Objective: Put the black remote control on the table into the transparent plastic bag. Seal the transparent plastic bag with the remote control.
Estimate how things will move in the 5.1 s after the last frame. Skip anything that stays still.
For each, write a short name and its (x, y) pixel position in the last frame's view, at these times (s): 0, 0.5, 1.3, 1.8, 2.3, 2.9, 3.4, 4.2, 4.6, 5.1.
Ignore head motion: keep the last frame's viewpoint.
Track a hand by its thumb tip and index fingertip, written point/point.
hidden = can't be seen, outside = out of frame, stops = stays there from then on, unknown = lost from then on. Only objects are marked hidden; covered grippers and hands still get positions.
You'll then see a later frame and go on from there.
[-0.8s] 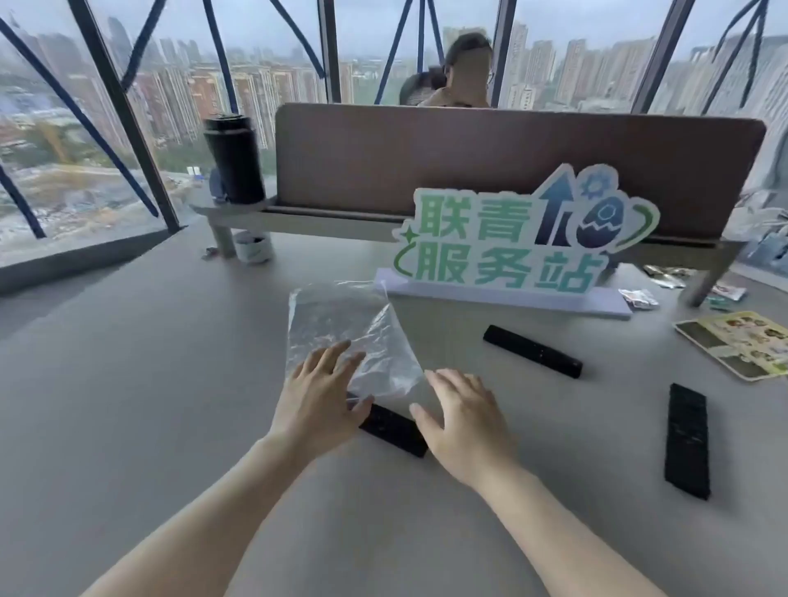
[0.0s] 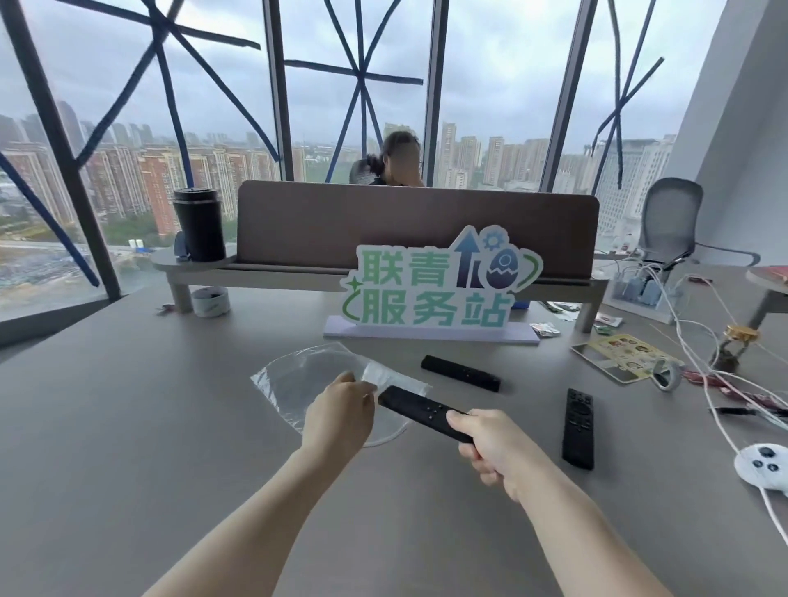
transparent plastic zip bag: (335, 389) (360, 387) (362, 389) (363, 402) (364, 410) (359, 407) (359, 414) (431, 409) (471, 441) (508, 433)
black remote control: (427, 414) (397, 408) (397, 408) (397, 408) (397, 408) hidden hidden (413, 465) (451, 489) (485, 483)
black remote control: (461, 373) (466, 373) (518, 413) (403, 431) (403, 431) hidden hidden (449, 489) (484, 543) (507, 537)
black remote control: (579, 427) (579, 427) (579, 427) (579, 427) (566, 425) (398, 432) (383, 435) (371, 457) (411, 473) (436, 461)
left hand: (363, 392)/(374, 395) (391, 375)/(393, 394) (399, 378)/(391, 398) (397, 388)/(395, 410) (391, 403)/(373, 429) (384, 396)/(386, 410) (379, 453)/(391, 429) (379, 284)/(377, 276) (376, 313)/(377, 311) (453, 294)/(460, 300)
right hand: (450, 420)/(459, 435) (499, 401)/(482, 392) (534, 410)/(547, 424) (509, 431)/(496, 437) (560, 441)/(574, 452) (419, 431)/(412, 451) (426, 423)/(428, 413) (519, 281)/(522, 311) (553, 293)/(551, 316) (468, 296)/(481, 295)

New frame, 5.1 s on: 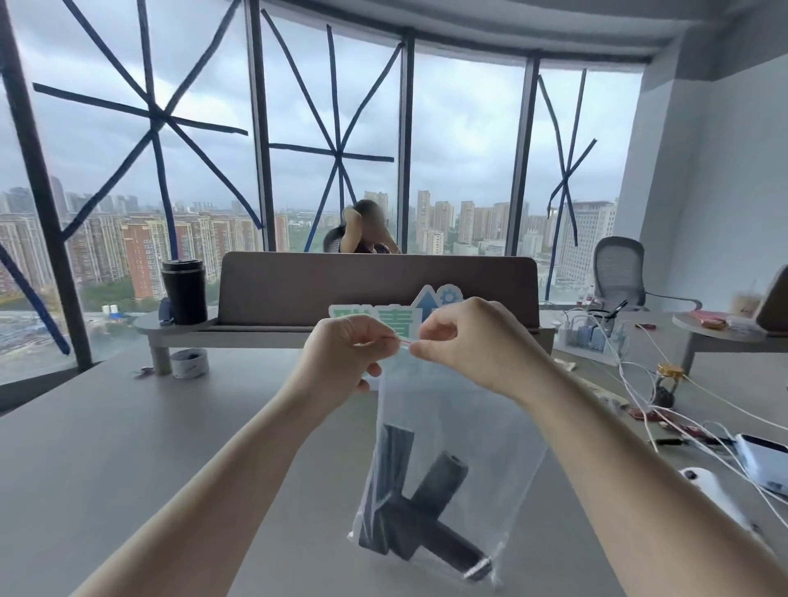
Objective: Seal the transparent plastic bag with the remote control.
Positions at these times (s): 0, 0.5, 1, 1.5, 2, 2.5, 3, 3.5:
transparent plastic zip bag: (446, 458) (444, 459) (433, 458) (425, 457) (389, 447) (342, 427) (231, 341) (201, 430)
black remote control: (426, 502) (456, 525) (448, 526) (442, 520) (407, 506) (358, 485) (247, 363) (225, 399)
black remote control: (436, 538) (433, 543) (424, 542) (418, 542) (387, 535) (336, 507) (237, 376) (215, 394)
black remote control: (387, 487) (386, 487) (378, 492) (368, 494) (333, 485) (293, 464) (208, 354) (183, 415)
left hand: (395, 342)/(399, 347) (395, 344)/(397, 350) (393, 344)/(390, 355) (369, 344)/(371, 352) (321, 340)/(325, 346) (266, 337)/(265, 340) (162, 293)/(164, 291) (114, 444)/(125, 447)
right hand: (403, 343)/(417, 342) (405, 345)/(414, 352) (403, 344)/(413, 355) (431, 355)/(442, 367) (464, 360)/(469, 374) (413, 337)/(427, 352) (275, 292)/(280, 302) (216, 474)/(225, 468)

